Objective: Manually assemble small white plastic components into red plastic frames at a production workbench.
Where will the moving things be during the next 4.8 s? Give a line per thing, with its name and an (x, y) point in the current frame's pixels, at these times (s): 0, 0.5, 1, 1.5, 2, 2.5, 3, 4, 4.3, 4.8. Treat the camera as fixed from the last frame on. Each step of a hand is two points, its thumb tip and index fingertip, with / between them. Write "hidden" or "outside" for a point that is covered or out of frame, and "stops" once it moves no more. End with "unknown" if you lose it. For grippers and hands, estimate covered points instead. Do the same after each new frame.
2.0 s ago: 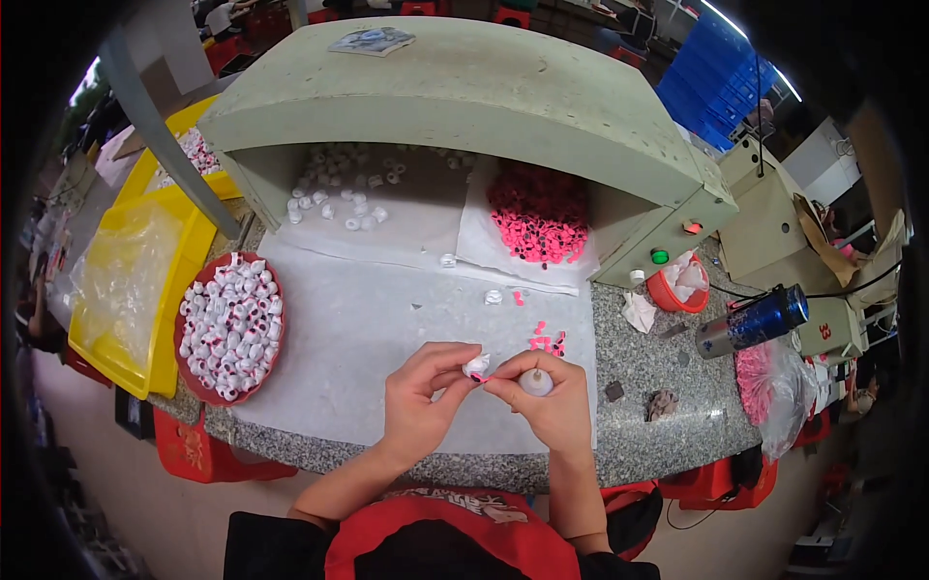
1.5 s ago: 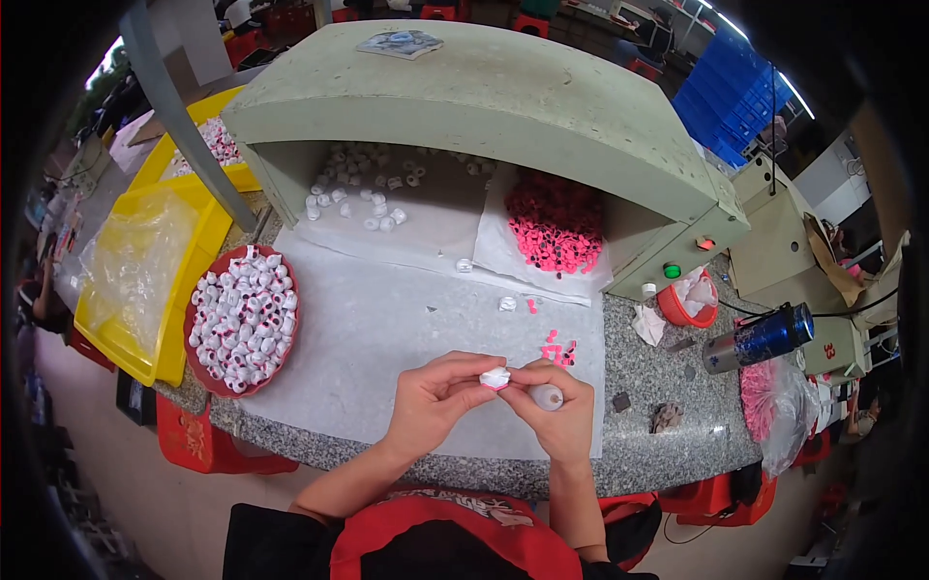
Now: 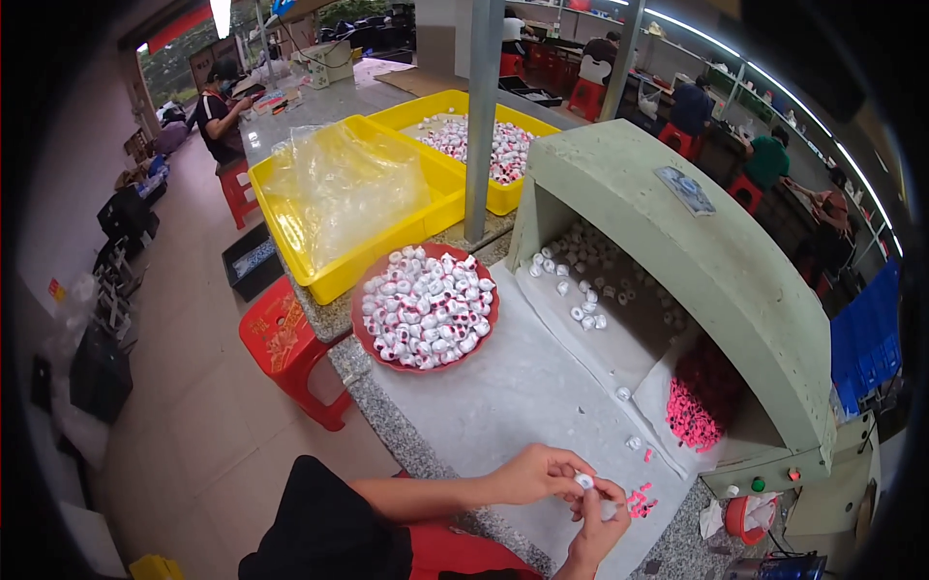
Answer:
translucent glue bottle: (605, 507) (597, 506) (605, 522) (611, 544) (609, 532) (609, 523) (606, 537) (587, 537) (609, 539) (650, 562)
white plastic toy head: (634, 444) (634, 444) (634, 444) (634, 444) (634, 444) (634, 444) (634, 444) (628, 425) (612, 462) (624, 487)
left hand: (574, 486)/(587, 472) (516, 307)/(524, 283) (585, 314)/(588, 301) (652, 290)/(646, 290) (679, 299)/(674, 297) (665, 326)/(662, 321) (674, 333)/(673, 326) (608, 440)/(623, 437) (595, 465)/(613, 457) (603, 499)/(621, 473)
right hand: (582, 488)/(589, 481) (574, 491)/(584, 483) (588, 509)/(598, 504) (602, 527)/(609, 522) (600, 516)/(609, 508) (595, 507)/(605, 501) (592, 520)/(602, 515) (580, 523)/(597, 516) (591, 528)/(615, 517) (650, 555)/(670, 544)

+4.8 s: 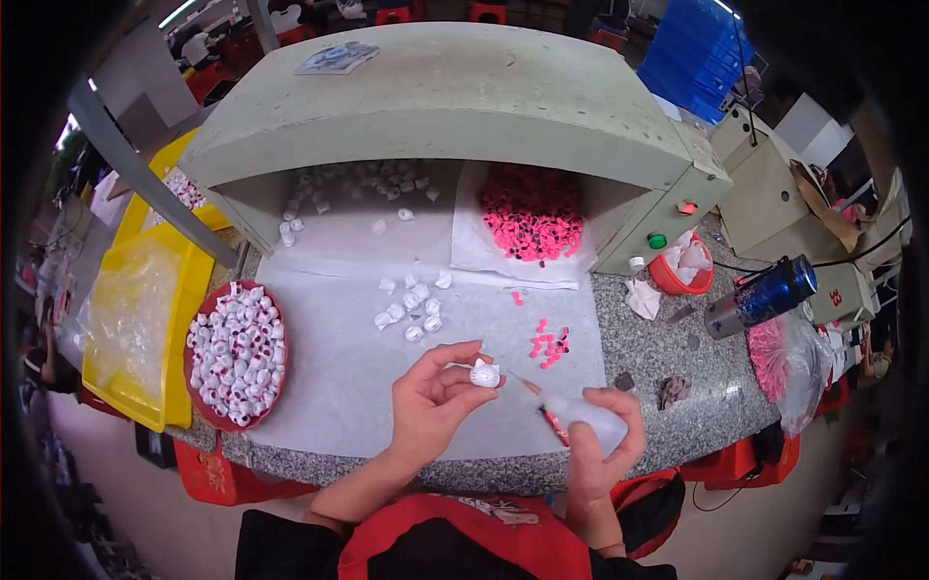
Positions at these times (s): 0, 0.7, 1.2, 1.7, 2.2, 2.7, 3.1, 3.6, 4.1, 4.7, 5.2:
translucent glue bottle: (586, 422) (556, 444) (559, 448) (559, 454) (564, 451) (561, 389) (529, 304) (539, 391) (529, 407) (529, 395) (524, 395)
white plastic toy head: (485, 374) (480, 379) (481, 379) (479, 382) (476, 383) (467, 371) (451, 374) (479, 377) (479, 383) (483, 379) (486, 370)
tiny pink sunglasses: (517, 299) (517, 299) (517, 299) (517, 299) (517, 299) (517, 299) (506, 331) (487, 388) (482, 391) (485, 383) (487, 376)
left hand: (486, 393)/(479, 357) (485, 397)/(475, 365) (482, 397)/(474, 366) (479, 400)/(472, 364) (475, 403)/(471, 367) (467, 392)/(461, 360) (455, 391)/(448, 361) (476, 390)/(473, 365) (474, 402)/(474, 368) (478, 393)/(483, 369) (476, 379)/(476, 353)
right hand: (580, 416)/(594, 388) (531, 434)/(550, 415) (533, 438)/(549, 421) (531, 442)/(549, 426) (538, 441)/(554, 424) (546, 394)/(553, 378) (525, 310)/(531, 301) (501, 395)/(506, 388) (493, 399)/(497, 390) (493, 395)/(495, 377) (489, 387)/(496, 366)

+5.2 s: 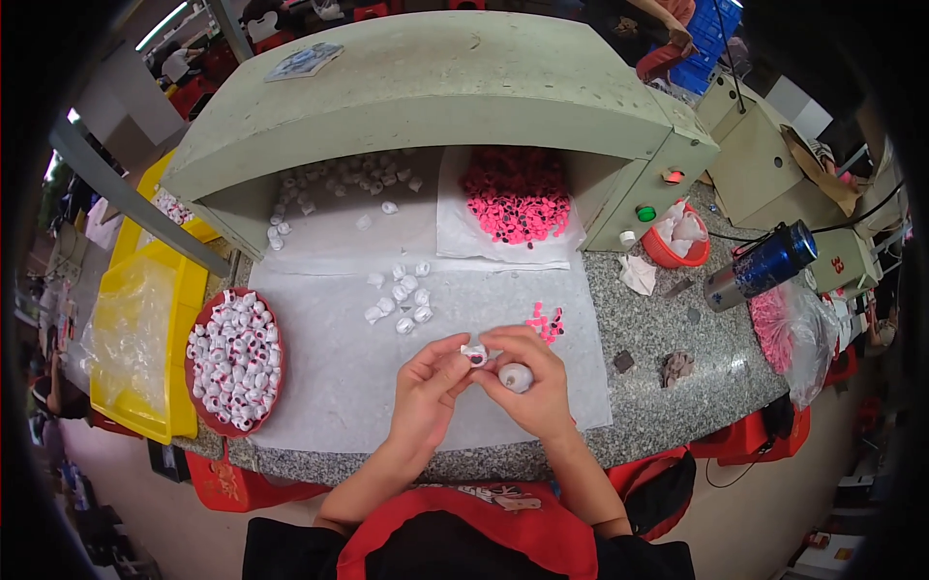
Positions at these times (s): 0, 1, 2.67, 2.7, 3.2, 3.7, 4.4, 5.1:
translucent glue bottle: (515, 377) (499, 375) (538, 429) (537, 429) (526, 425) (533, 427) (535, 430) (587, 344)
white plastic toy head: (475, 354) (456, 378) hidden hidden hidden hidden hidden hidden
left hand: (466, 363)/(466, 337) (447, 392)/(446, 367) (457, 379)/(441, 348) (456, 379)/(440, 348) (453, 381)/(441, 349) (451, 380)/(441, 348) (449, 385)/(439, 348) (458, 377)/(451, 345)
right hand: (480, 371)/(485, 349) (456, 385)/(461, 375) (516, 425)/(526, 400) (513, 424)/(524, 401) (501, 416)/(513, 399) (505, 419)/(513, 401) (508, 420)/(515, 404) (568, 343)/(568, 333)

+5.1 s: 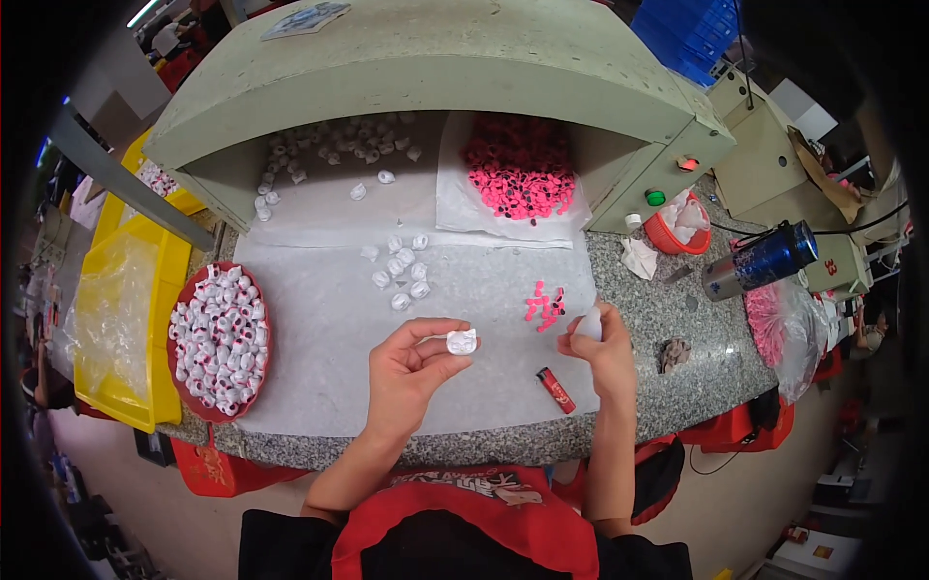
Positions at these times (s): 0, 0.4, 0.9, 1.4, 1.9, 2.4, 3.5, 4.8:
translucent glue bottle: (588, 328) (554, 316) (538, 374) (540, 380) (534, 372) (532, 366) (455, 350) (586, 369)
white plastic toy head: (462, 341) (454, 346) (475, 356) (479, 367) (475, 365) (482, 349) (394, 347) hidden
tiny pink sunglasses: hidden hidden (474, 367) (484, 377) (483, 363) (482, 350) hidden hidden
left hand: (459, 359)/(451, 326) (457, 363)/(449, 331) (468, 376)/(470, 344) (474, 377)/(483, 353) (472, 373)/(477, 350) (470, 359)/(464, 326) (378, 358)/(375, 339) (462, 352)/(479, 321)
right hand: (569, 326)/(569, 315) (531, 319)/(540, 312) (489, 368)/(497, 359) (494, 378)/(497, 361) (487, 373)/(490, 360) (481, 370)/(495, 339) (415, 351)/(421, 347) (579, 373)/(586, 340)

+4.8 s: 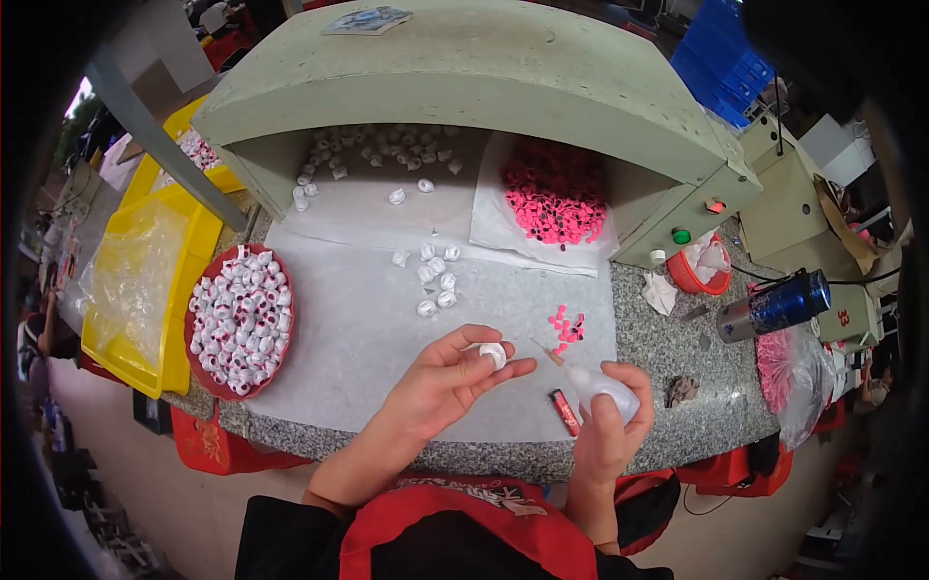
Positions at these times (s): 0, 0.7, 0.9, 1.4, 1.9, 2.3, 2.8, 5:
translucent glue bottle: (604, 393) (570, 429) (566, 427) (567, 429) (572, 428) (567, 423) (552, 310) (540, 372)
white plastic toy head: (492, 355) (489, 355) (488, 354) (485, 353) (481, 354) (481, 356) (473, 347) (487, 350)
left hand: (488, 362)/(507, 335) (488, 376)/(483, 340) (487, 376)/(484, 340) (481, 371)/(478, 334) (479, 378)/(477, 334) (478, 378)/(477, 337) (475, 366)/(475, 332) (479, 354)/(487, 337)
right hand: (597, 395)/(606, 365) (546, 418)/(563, 402) (543, 415)/(560, 400) (543, 418)/(558, 403) (548, 416)/(563, 401) (552, 416)/(561, 400) (547, 319)/(562, 310) (514, 357)/(516, 350)

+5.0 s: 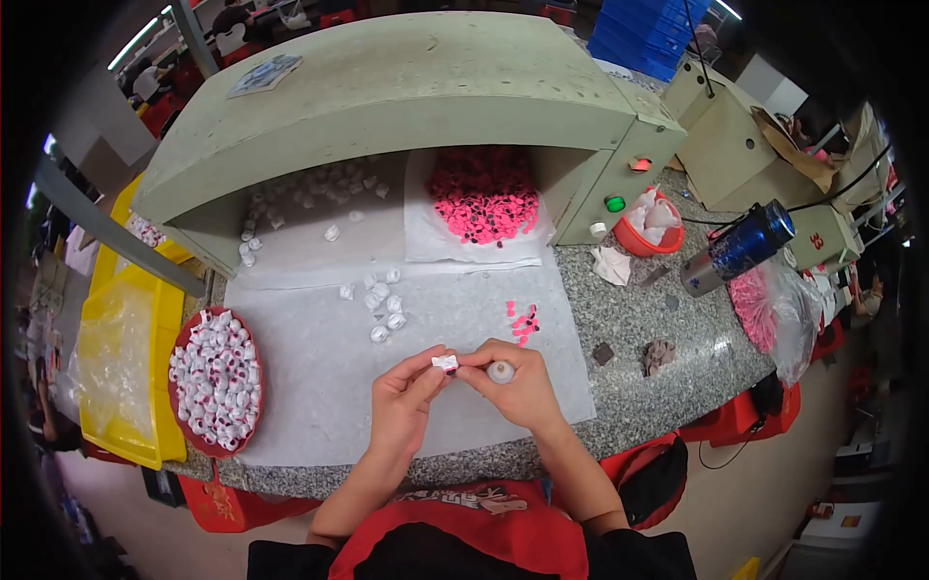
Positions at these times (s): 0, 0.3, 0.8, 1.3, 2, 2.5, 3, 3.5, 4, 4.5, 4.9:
translucent glue bottle: (501, 373) (629, 278) (500, 393) (570, 371) (517, 395) (637, 317) (630, 310) (630, 312) stops
white plastic toy head: (444, 362) (475, 364) (469, 368) (462, 372) (457, 381) (483, 383) (479, 381) (475, 379) (478, 377) (475, 383) (480, 385)
tiny pink sunglasses: (449, 371) (475, 369) (470, 373) (465, 377) (476, 384) (485, 389) (482, 387) (478, 386) (481, 383) (476, 389) (483, 391)
crumpled white tissue: (611, 265) (619, 267) (445, 378) (511, 353) (472, 362) (601, 275) stops
thin metal pin: hidden hidden hidden hidden hidden hidden hidden hidden (550, 370) (489, 393) (492, 394)
left hand: (436, 368)/(441, 350) (455, 362)/(472, 351) (439, 377)/(462, 363) (444, 375)/(457, 356) (453, 390)/(456, 364) (467, 385)/(481, 364) (463, 384)/(476, 364) (463, 387)/(474, 360) (473, 395)/(475, 356) (467, 397)/(471, 358) (473, 400)/(477, 360)
right hand: (472, 364)/(472, 356) (618, 273)/(628, 268) (473, 388)/(473, 371) (527, 368)/(529, 362) (480, 388)/(484, 377) (620, 301)/(625, 300) (614, 296)/(630, 301) (615, 302)/(637, 303) (554, 370)/(556, 356) (501, 397)/(500, 383) (505, 397)/(505, 384)

